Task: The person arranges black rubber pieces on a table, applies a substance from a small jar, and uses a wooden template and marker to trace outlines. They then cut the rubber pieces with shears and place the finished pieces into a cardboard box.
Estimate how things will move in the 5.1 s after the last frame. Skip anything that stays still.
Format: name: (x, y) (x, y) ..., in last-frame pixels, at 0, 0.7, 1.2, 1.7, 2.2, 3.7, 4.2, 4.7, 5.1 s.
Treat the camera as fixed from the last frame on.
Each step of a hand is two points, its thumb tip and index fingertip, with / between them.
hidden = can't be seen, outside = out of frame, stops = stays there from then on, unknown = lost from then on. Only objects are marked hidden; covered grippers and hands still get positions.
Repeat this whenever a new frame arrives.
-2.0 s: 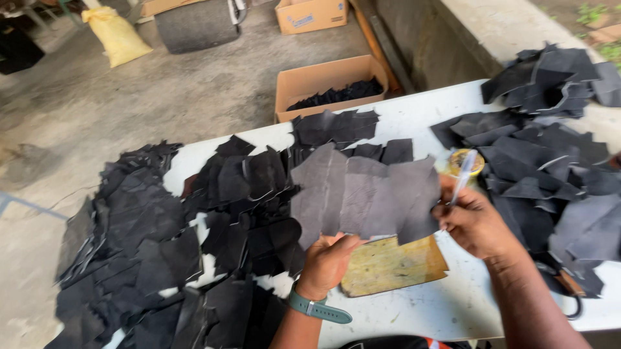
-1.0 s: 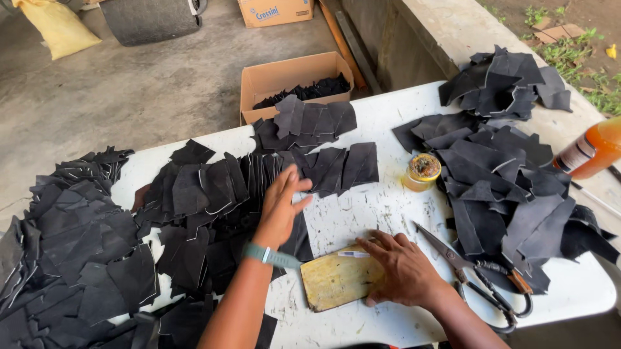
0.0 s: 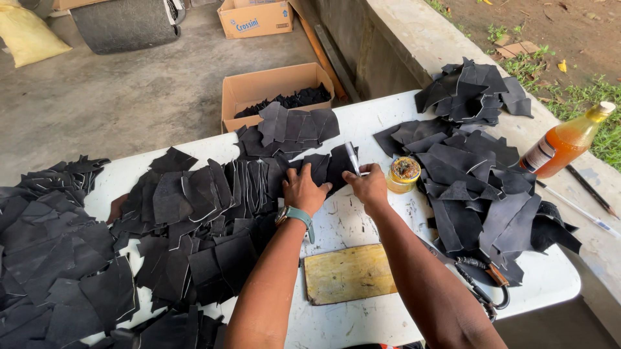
clear white marking pen: (353, 161) (389, 154) (358, 218) (331, 191) stops
small black rubber piece with tab: (341, 166) (357, 165) (315, 254) (311, 298) (330, 269) (285, 287) (292, 289) (292, 292) (297, 290)
long patched black rubber piece: hidden hidden hidden hidden hidden outside (406, 281) (368, 282) (368, 282)
left hand: (327, 184)/(306, 164) (323, 180)/(312, 169) (311, 234)/(306, 217) (312, 269)/(320, 248) (338, 245)/(339, 232) (282, 258)/(282, 243) (286, 262)/(288, 258) stops
right hand: (343, 174)/(361, 171) (374, 173)/(377, 149) (340, 240)/(343, 214) (359, 315)/(359, 280) outside/(384, 317) outside (426, 272)/(411, 254) (362, 241)/(347, 208) (388, 264)/(389, 232)

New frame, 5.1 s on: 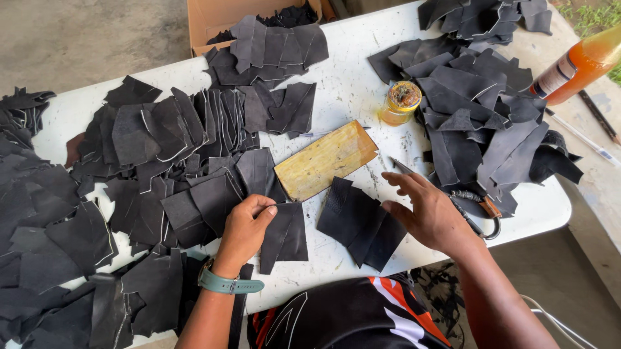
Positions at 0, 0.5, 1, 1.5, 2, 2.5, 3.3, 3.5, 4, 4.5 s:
yellow wooden template: (326, 161) (326, 161) (326, 161) (326, 161) (326, 161) (326, 161) (326, 161) (326, 161) (338, 149) (364, 199)
small black rubber piece with tab: (284, 236) (286, 235) (334, 150) (390, 147) (372, 209) (366, 210) (365, 213) (366, 212) (367, 219) (371, 213)
long patched black rubber piece: (361, 225) (362, 232) (353, 216) (343, 212) (311, 222) (311, 222) (311, 226) stops
left hand: (273, 208)/(273, 205) (281, 203)/(282, 198) (371, 284)/(381, 247) (352, 245)/(338, 204) (291, 262)/(312, 236) (288, 255)/(312, 233) (293, 266)/(308, 231) (298, 222)/(292, 195) (311, 163)/(298, 145) (300, 229)/(266, 213)
right hand: (382, 207)/(383, 173) (335, 206)/(324, 170) (355, 156)/(353, 115) (404, 156)/(403, 149) (385, 214)/(386, 191) (376, 218)/(377, 191) (378, 224)/(371, 197) (381, 196)/(381, 171) (364, 214)/(368, 183) (373, 183)/(363, 154)

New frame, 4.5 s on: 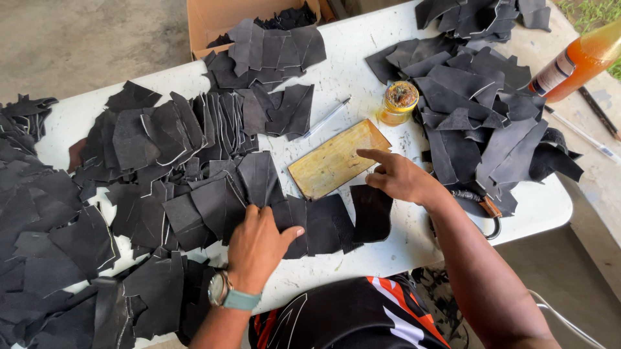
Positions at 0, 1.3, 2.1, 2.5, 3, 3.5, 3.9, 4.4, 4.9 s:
small black rubber piece with tab: (372, 212) (392, 231) (407, 238) (410, 244) (410, 245) (409, 244) (411, 243) (416, 242) (411, 196)
long patched black rubber piece: (313, 226) (324, 208) (326, 207) (327, 206) (329, 208) (328, 206) (330, 208) (334, 205) (329, 203)
left hand: (300, 229)/(267, 214) (291, 204)/(282, 202) (291, 205)/(283, 204) (291, 201)/(283, 204) (294, 202)/(283, 204) (294, 205)/(279, 202) (310, 216)/(322, 201) (338, 229)/(344, 201) (358, 224)/(348, 196)
right hand: (372, 182)/(363, 153) (399, 210)/(394, 205) (413, 216)/(413, 216) (415, 222)/(415, 222) (413, 221)/(414, 223) (416, 221)/(414, 221) (416, 219)/(417, 219) (426, 219)/(422, 217) (414, 173)/(416, 152)

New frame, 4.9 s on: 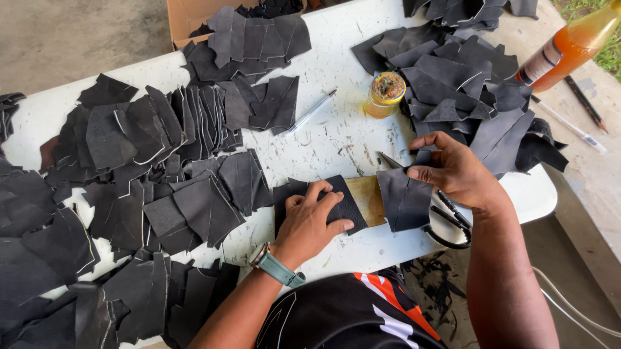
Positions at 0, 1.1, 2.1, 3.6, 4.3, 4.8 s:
small black rubber piece with tab: (405, 197) (378, 191) (373, 187) (376, 192) stops
left hand: (350, 227)/(340, 197) (345, 222)/(350, 199) (346, 223)/(352, 188) (356, 224)/(348, 184) (359, 224)/(349, 186) (346, 203)/(337, 180)
right hand: (408, 173)/(410, 151) (373, 176)/(376, 144) (381, 218)/(371, 201) (377, 267)/(378, 232) (375, 256)/(378, 214) (376, 231)/(391, 200)

